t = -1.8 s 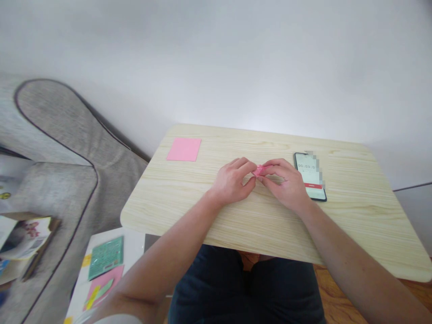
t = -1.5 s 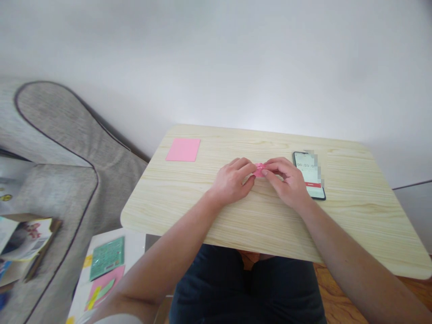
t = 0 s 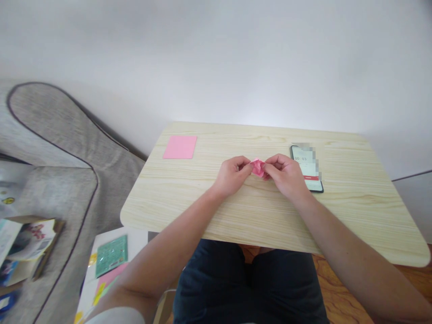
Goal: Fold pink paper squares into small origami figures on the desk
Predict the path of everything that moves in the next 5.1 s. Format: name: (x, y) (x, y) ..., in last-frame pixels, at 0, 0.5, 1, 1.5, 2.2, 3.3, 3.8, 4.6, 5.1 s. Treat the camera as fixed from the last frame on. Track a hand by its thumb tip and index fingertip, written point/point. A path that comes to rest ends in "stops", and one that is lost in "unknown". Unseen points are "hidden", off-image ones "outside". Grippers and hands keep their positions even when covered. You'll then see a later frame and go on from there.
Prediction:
left hand: (254, 164)/(254, 171) (256, 166)/(256, 172) (257, 168)/(253, 175) (255, 170)/(253, 176) (255, 167)/(254, 171) (253, 170)/(253, 172) (251, 173)/(253, 172) stops
right hand: (261, 165)/(265, 166) (260, 167)/(261, 170) (260, 169)/(261, 174) (260, 170)/(262, 176) (261, 168)/(264, 179) (259, 169)/(254, 167) (258, 171)/(257, 172) stops

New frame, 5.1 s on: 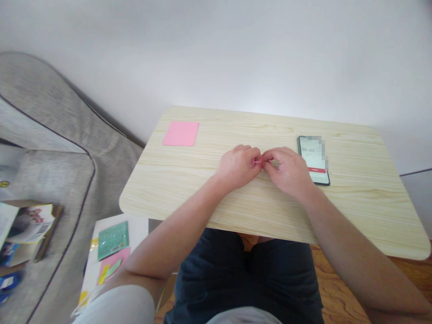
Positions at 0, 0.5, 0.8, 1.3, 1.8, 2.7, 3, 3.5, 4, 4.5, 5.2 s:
folded pink origami paper: (259, 162) (264, 156) (265, 154) (266, 152) (266, 150) (269, 153) (269, 154) (266, 157) (263, 161) (263, 162) (265, 156)
left hand: (259, 163)/(256, 165) (259, 156)/(258, 159) (263, 148)/(257, 161) (266, 145)/(264, 165) (262, 157)/(260, 148) (264, 152)/(264, 148) (262, 154)/(261, 156) (256, 158)/(258, 162) (259, 157)/(256, 161) stops
right hand: (266, 163)/(262, 164) (268, 164)/(264, 148) (267, 159)/(265, 144) (266, 153)/(271, 144) (267, 152)/(275, 142) (266, 156)/(270, 141) (266, 158)/(270, 143) (263, 163)/(265, 145) (265, 165)/(258, 157) (265, 164)/(260, 158) (266, 161)/(264, 147)

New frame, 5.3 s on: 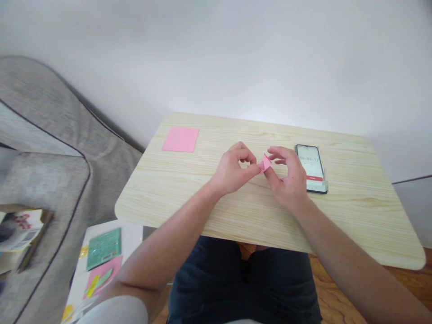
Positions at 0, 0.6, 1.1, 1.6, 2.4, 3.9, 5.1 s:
folded pink origami paper: (265, 164) (267, 163) (266, 165) (265, 163) (259, 165) (257, 164) (255, 170)
right hand: (266, 167)/(269, 149) (267, 164)/(267, 159) (266, 165)/(267, 161) (267, 164)/(266, 160) (263, 166)/(264, 161) (261, 168)/(262, 160) (266, 175)/(262, 176)

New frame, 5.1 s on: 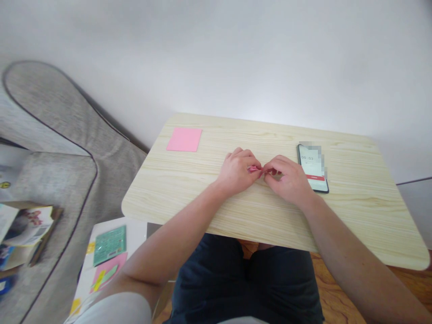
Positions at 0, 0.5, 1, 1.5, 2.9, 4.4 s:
folded pink origami paper: (257, 169) (257, 170) (257, 170) (260, 165) (263, 162) (263, 163)
left hand: (260, 169)/(260, 170) (257, 169)/(256, 169) (253, 169)/(253, 171) (256, 165)/(259, 163) (263, 161)/(261, 161) (257, 162)/(260, 162)
right hand: (268, 174)/(264, 175) (267, 173)/(260, 170) (265, 175)/(260, 173) (263, 169)/(264, 166) (265, 161)/(266, 162) (264, 162)/(267, 158)

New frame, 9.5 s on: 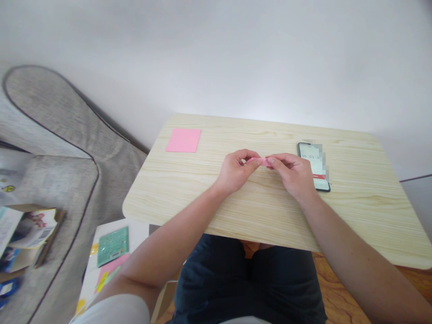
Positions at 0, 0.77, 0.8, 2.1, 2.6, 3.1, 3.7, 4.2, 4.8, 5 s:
folded pink origami paper: (263, 162) (263, 161) (263, 161) (263, 162) (263, 163) (265, 161) (262, 162) (260, 166) (258, 169) (258, 170)
left hand: (264, 160)/(261, 161) (260, 156)/(257, 161) (260, 156)/(257, 162) (257, 155)/(253, 163) (258, 156)/(254, 160) (262, 163)/(259, 156) (257, 159)/(254, 160) (254, 163)/(251, 165) (250, 163)/(251, 166) (253, 165)/(256, 164)
right hand: (269, 159)/(266, 159) (270, 157)/(268, 161) (270, 157)/(268, 161) (270, 157)/(270, 167) (270, 158)/(270, 169) (274, 155)/(271, 166) (267, 161)/(269, 163) (266, 167)/(264, 164) (259, 170)/(260, 171) (258, 170)/(260, 171)

